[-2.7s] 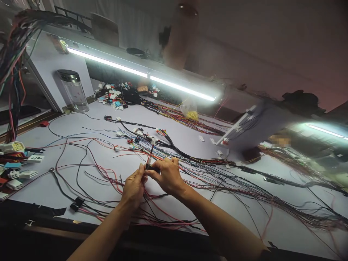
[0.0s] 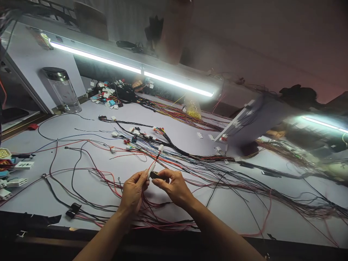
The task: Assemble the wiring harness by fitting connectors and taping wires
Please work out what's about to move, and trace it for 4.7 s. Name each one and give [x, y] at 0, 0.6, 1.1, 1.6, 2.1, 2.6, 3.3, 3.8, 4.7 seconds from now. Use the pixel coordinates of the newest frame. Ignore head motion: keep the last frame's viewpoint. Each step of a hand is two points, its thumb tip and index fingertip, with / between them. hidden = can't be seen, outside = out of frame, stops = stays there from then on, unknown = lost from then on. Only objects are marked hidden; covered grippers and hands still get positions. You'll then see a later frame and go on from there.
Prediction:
left hand: [150, 172]/[151, 173] [148, 172]/[153, 175] [152, 175]/[153, 175] [150, 174]/[150, 177] [152, 173]/[152, 169] [156, 177]/[150, 170] [157, 180]/[152, 173] [158, 181]/[153, 174] [157, 178]/[154, 171]
right hand: [153, 180]/[154, 181] [149, 180]/[153, 183] [149, 182]/[153, 184] [151, 185]/[155, 185] [161, 183]/[159, 181] [159, 179]/[157, 176] [156, 175]/[160, 174] [158, 177]/[160, 179] [159, 179]/[160, 167]

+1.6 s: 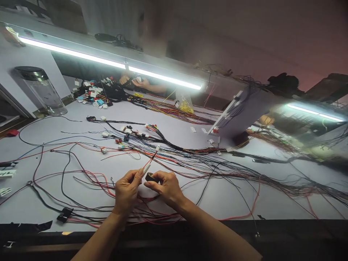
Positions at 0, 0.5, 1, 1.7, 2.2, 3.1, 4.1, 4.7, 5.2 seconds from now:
black electrical tape roll: [151, 178] [153, 171] [148, 168] [150, 168] [151, 169] [153, 169] [151, 175] [154, 177] [151, 177]
red and black wires with white connector: [145, 170] [140, 169] [138, 169] [142, 170] [142, 171] [143, 170] [145, 173] [151, 173] [149, 173]
left hand: [143, 172]/[144, 174] [145, 170]/[145, 167] [148, 173]/[143, 168] [151, 177]/[146, 170] [152, 177]/[146, 171] [150, 174]/[147, 168] [144, 171]/[147, 172] [149, 174]/[155, 177] [148, 174]/[151, 180]
right hand: [144, 182]/[149, 182] [153, 179]/[152, 177] [151, 176]/[150, 173] [150, 172]/[154, 171] [151, 174]/[154, 176] [152, 175]/[153, 163] [152, 178]/[155, 177] [150, 175]/[156, 177] [146, 177]/[153, 181]

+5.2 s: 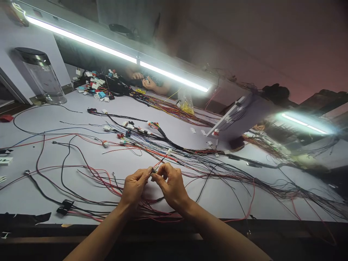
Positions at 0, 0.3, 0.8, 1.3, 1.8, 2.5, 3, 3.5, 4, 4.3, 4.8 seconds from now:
black electrical tape roll: [155, 173] [153, 173] [154, 177] [155, 166] [162, 169] [157, 163] [156, 176] [156, 175] [155, 168] [154, 168] [152, 170]
red and black wires with white connector: [152, 170] [149, 169] [151, 171] [162, 171] [169, 174] [159, 170] [151, 168] [153, 170] [154, 164] [152, 165] [149, 167]
left hand: [152, 170]/[154, 176] [149, 168]/[153, 172] [151, 171]/[153, 174] [158, 175]/[161, 172] [165, 179]/[167, 178] [162, 172]/[149, 169] [155, 169]/[154, 167] [154, 171]/[156, 167] [155, 166]/[155, 168] [151, 168]/[151, 169] [152, 169]/[150, 170]
right hand: [151, 172]/[157, 177] [151, 175]/[157, 180] [153, 179]/[158, 182] [157, 175]/[153, 174] [163, 165]/[163, 176] [154, 166]/[163, 166] [157, 186]/[159, 186] [156, 178]/[162, 187] [155, 171]/[155, 179] [152, 170]/[153, 182] [150, 172]/[148, 179]

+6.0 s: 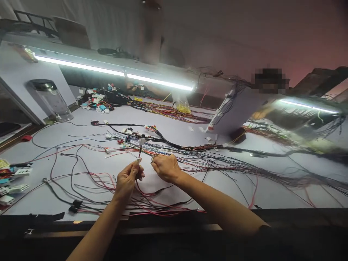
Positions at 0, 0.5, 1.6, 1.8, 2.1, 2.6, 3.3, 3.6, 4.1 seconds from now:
black electrical tape roll: [154, 158] [174, 133] [173, 137] stops
red and black wires with white connector: [138, 161] [133, 160] [125, 166] [124, 167] [124, 165] [118, 160] [117, 162] [119, 163] [122, 166]
left hand: [140, 164]/[143, 161] [135, 159]/[138, 159] [127, 162]/[132, 164] [127, 163]/[132, 164] [126, 161]/[131, 162] [118, 157]/[124, 162] [122, 157]/[121, 154] [119, 158]/[123, 154] [74, 211]/[66, 198]
right hand: [153, 162]/[155, 165] [173, 134]/[173, 138] [130, 165]/[127, 174] [132, 166]/[130, 174] [133, 164]/[131, 173] [186, 161]/[180, 162] [172, 183]/[170, 180] [140, 180]/[140, 172] [141, 174]/[141, 173]

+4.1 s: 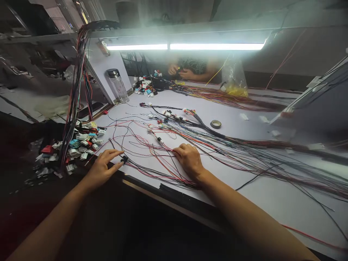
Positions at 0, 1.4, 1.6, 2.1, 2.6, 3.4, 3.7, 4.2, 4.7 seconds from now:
red and black wires with black connectors: [124, 159] [137, 129] [137, 130] [137, 130] [139, 130] [144, 129] stops
left hand: [124, 164]/[120, 153] [146, 134]/[147, 138] [146, 135]/[147, 139] [146, 135]/[147, 139] [146, 136]/[150, 138] [150, 134]/[155, 139] stops
right hand: [174, 153]/[174, 153] [156, 162]/[160, 169] [156, 163]/[160, 169] [155, 166]/[158, 167] [164, 156]/[164, 151] [180, 121]/[179, 121] [180, 116]/[180, 118] [181, 123]/[180, 121] [177, 116]/[178, 118]

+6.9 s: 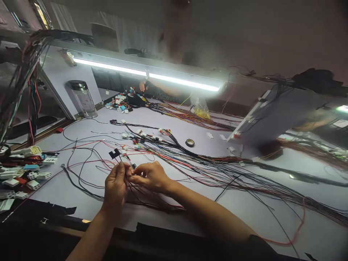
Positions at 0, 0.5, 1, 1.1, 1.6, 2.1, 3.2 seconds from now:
black electrical tape roll: [190, 143] [190, 143] [190, 143] [190, 143] [190, 143] [189, 142] [137, 171]
red and black wires with black connectors: [115, 154] [131, 157] [141, 155] [142, 155] [139, 153] [135, 150] [139, 151]
left hand: [124, 162]/[129, 167] [136, 166]/[139, 171] [141, 167]/[145, 170] [141, 167]/[145, 171] [141, 166]/[142, 171] [139, 165]/[140, 168] [126, 164]/[142, 164]
right hand: [129, 180]/[132, 180] [126, 153]/[126, 157] [139, 150]/[137, 153] [139, 150]/[137, 153] [136, 152]/[133, 158] [189, 139]/[186, 139] [139, 174]/[143, 174]

